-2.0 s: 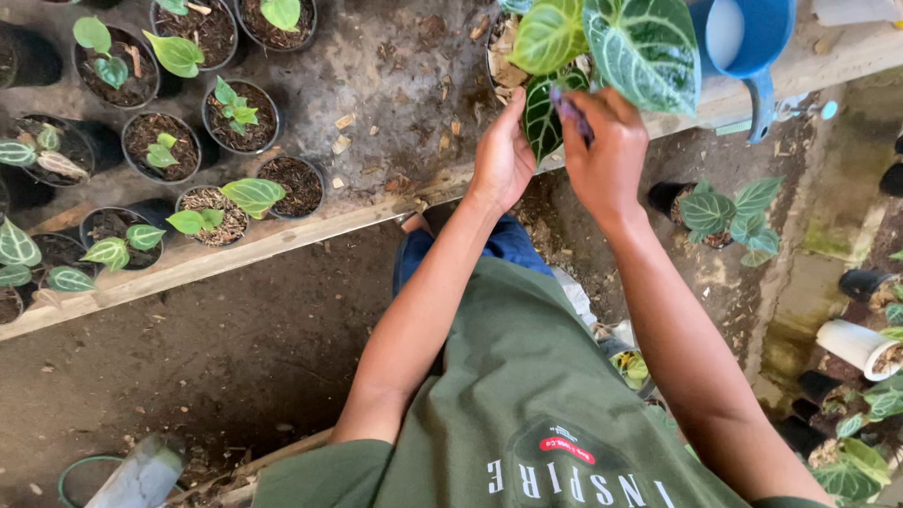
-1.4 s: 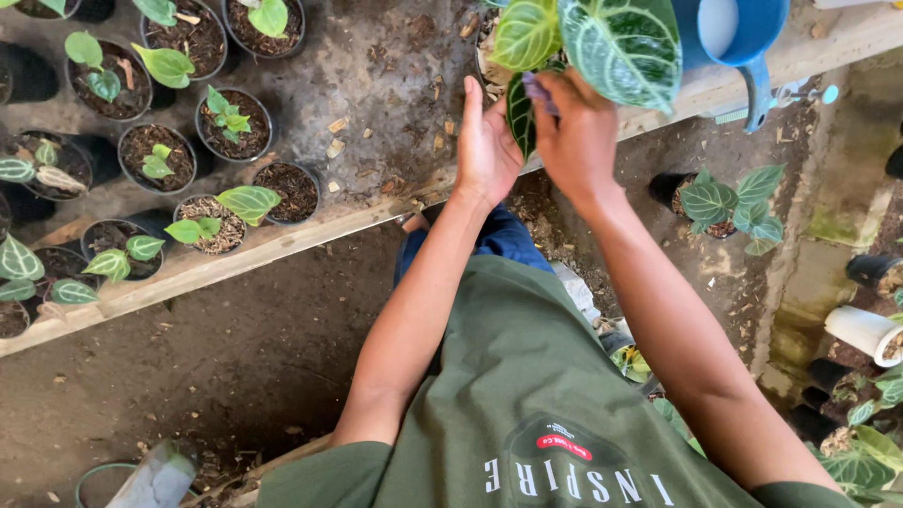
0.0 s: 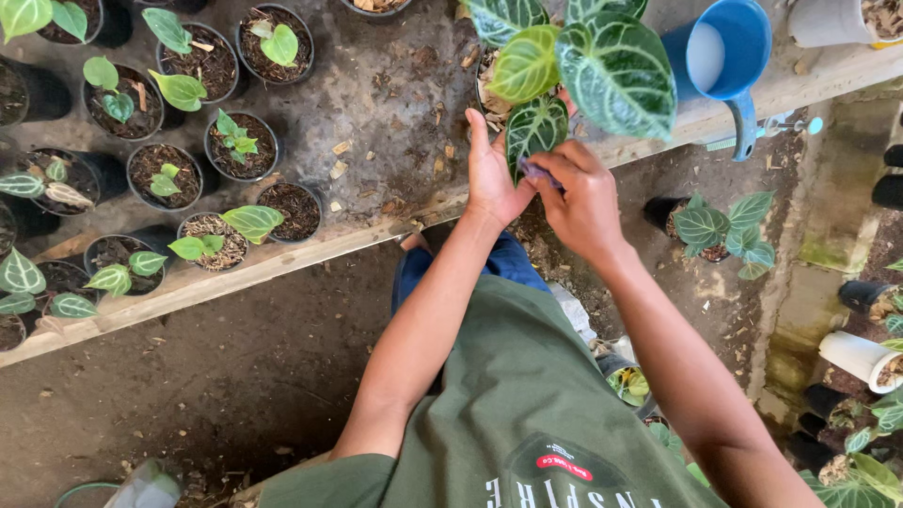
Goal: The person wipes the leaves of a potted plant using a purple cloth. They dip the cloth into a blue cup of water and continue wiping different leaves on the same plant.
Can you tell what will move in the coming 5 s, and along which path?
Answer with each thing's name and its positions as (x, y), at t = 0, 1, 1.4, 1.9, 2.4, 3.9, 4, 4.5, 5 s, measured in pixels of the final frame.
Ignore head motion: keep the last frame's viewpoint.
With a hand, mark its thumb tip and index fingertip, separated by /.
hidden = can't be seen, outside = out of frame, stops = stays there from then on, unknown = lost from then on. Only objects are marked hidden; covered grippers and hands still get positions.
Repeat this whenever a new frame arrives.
purple cloth: (538, 172) (535, 188) (526, 183) (524, 185) (520, 185) (536, 163) (544, 135) (568, 174) (602, 187)
left hand: (466, 112)/(547, 104) (461, 98)/(539, 89) (456, 98)/(538, 87) (458, 98)/(536, 99) (456, 94)/(538, 100) (459, 90)/(526, 89) (469, 91)/(523, 97) (473, 88)/(537, 90) (559, 183)/(545, 129)
right hand: (536, 179)/(534, 160) (535, 192)/(525, 173) (524, 183)/(520, 166) (524, 190)/(519, 173) (523, 189)/(514, 172) (531, 163)/(528, 147) (539, 137)/(539, 120) (559, 178)/(553, 163) (602, 180)/(598, 170)

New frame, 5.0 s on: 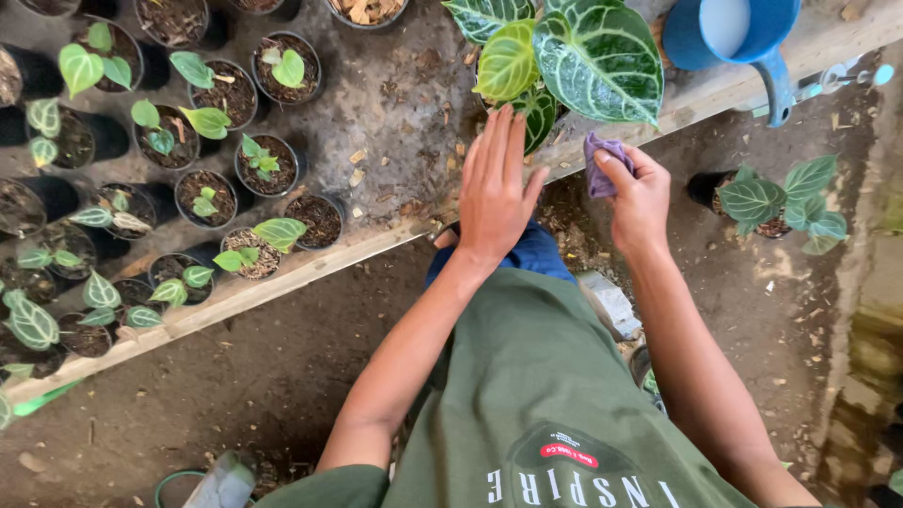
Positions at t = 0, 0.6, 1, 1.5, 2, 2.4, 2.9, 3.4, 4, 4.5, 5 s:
purple cloth: (604, 164) (536, 130) (564, 109) (561, 126) (561, 117) (569, 132) (552, 137) (544, 115) (540, 110) (537, 126) (538, 122)
left hand: (544, 167)/(516, 116) (497, 124)/(512, 114) (506, 121)/(521, 116) (523, 130)/(517, 98) (515, 122)/(529, 101) (505, 127)/(518, 106) (517, 140)/(512, 92) (518, 147)/(514, 96) (518, 150)/(526, 105) (520, 147)/(525, 97) (522, 144)/(529, 93)
right hand: (602, 156)/(599, 145) (545, 143)/(543, 120) (561, 114)/(561, 84) (555, 127)/(553, 107) (552, 115)/(554, 98) (568, 136)/(565, 114) (544, 131)/(543, 117) (539, 117)/(543, 96) (539, 112)/(542, 92) (538, 130)/(540, 111) (539, 122)/(542, 104)

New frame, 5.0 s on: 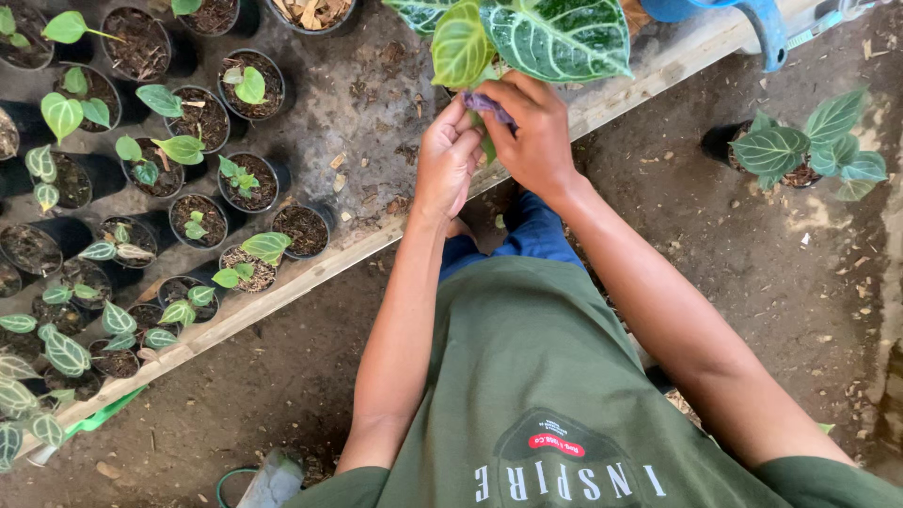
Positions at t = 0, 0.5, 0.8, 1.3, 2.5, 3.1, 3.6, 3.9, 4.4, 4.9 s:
purple cloth: (487, 107) (488, 163) (496, 120) (480, 139) (484, 130) (509, 112) (534, 119) (511, 103) (515, 101) (538, 115)
left hand: (484, 129)/(484, 73) (459, 108)/(469, 80) (465, 101)/(471, 74) (463, 102)/(467, 76) (458, 106)/(462, 79) (455, 114)/(462, 89) (462, 106)/(465, 78) (475, 118)/(468, 81) (517, 157)/(483, 92) (468, 119)/(477, 152)
right hand: (489, 107)/(487, 88) (492, 166)/(484, 149) (503, 128)/(495, 104) (491, 143)/(475, 120) (485, 131)/(478, 112) (507, 115)/(498, 96) (522, 112)/(519, 101) (502, 96)/(495, 86) (515, 80)/(517, 68) (540, 87)/(539, 77)

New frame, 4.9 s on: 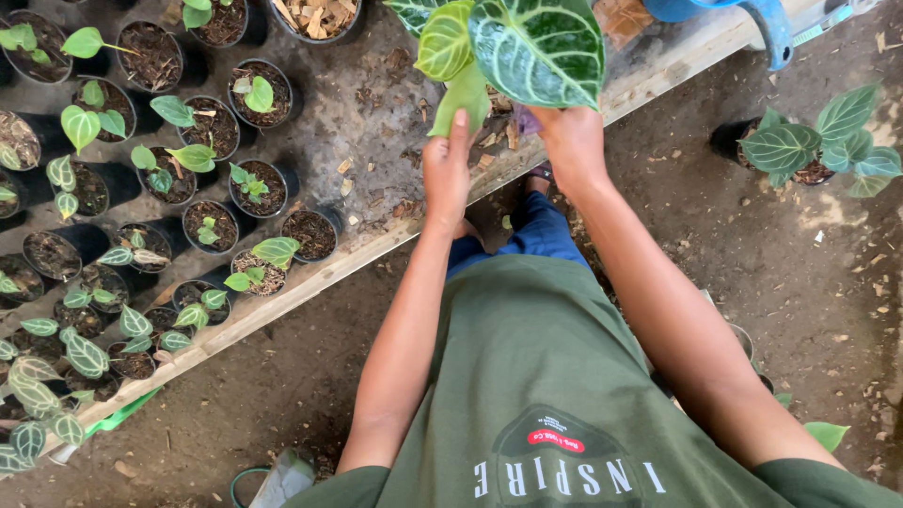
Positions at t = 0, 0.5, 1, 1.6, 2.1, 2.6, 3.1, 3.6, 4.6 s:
purple cloth: (526, 119) (511, 104) (515, 107) (520, 106) (520, 105) (523, 101) (520, 105) (517, 113) (507, 108)
left hand: (460, 124)/(471, 156) (447, 117)/(477, 108) (445, 115)/(481, 109) (450, 111)/(483, 99) (450, 110)/(479, 94) (446, 111)/(477, 94) (446, 109)/(477, 93) (452, 120)/(478, 108) (473, 125)/(462, 100)
right hand: (526, 92)/(526, 82) (507, 102)/(511, 78) (510, 105)/(515, 91) (512, 106)/(516, 84) (512, 106)/(512, 79) (519, 106)/(513, 84) (518, 107)/(513, 79) (509, 110)/(510, 93) (497, 107)/(498, 82)

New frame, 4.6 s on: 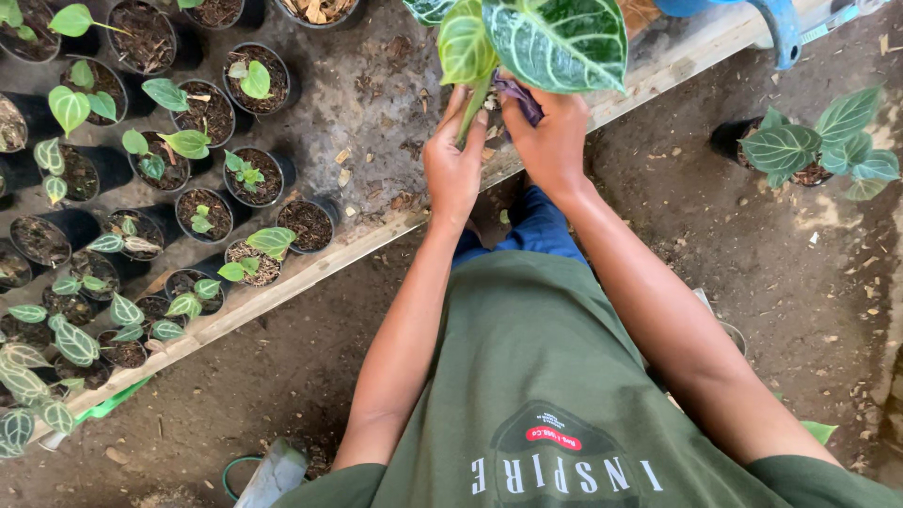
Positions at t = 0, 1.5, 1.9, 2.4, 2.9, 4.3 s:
purple cloth: (518, 99) (511, 108) (493, 132) (653, 127) outside outside
left hand: (481, 116)/(470, 90) (483, 146)/(492, 99) (489, 147)/(493, 97) (497, 173)/(504, 132) (754, 117)/(767, 63) (392, 79)/(403, 83)
right hand: (508, 98)/(510, 72) (500, 107)/(498, 86) (491, 127)/(482, 106) (653, 116)/(653, 97) outside outside

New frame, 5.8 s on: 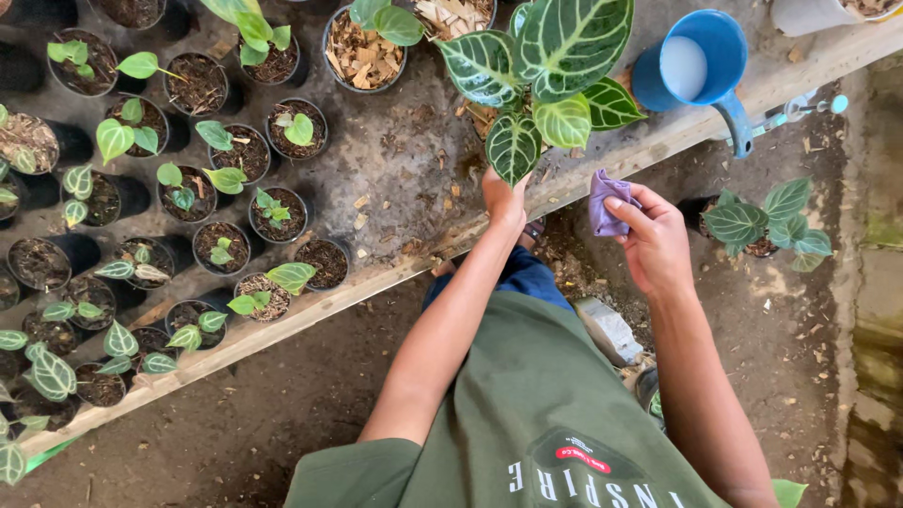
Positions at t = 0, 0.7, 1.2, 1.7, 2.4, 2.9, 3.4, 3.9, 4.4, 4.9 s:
purple cloth: (610, 203) (613, 205) (573, 213) (563, 227) (570, 193) (513, 148) (527, 186) (511, 161) (513, 168) (514, 160)
left hand: (531, 164)/(521, 154) (503, 170)/(506, 168) (466, 184)/(481, 182) (463, 244)/(448, 217) (545, 161)/(520, 121) (518, 160)/(521, 133) (482, 146)/(516, 138) (497, 149)/(520, 145) (472, 144)/(521, 135) (465, 145)/(522, 139)
right hand: (612, 202)/(611, 190) (616, 203)/(614, 190) (575, 207)/(572, 199) (563, 219)/(559, 213) (559, 199)/(564, 181) (518, 158)/(520, 137) (527, 190)/(528, 175) (521, 178)/(515, 150) (518, 175)/(509, 156) (527, 173)/(514, 144)

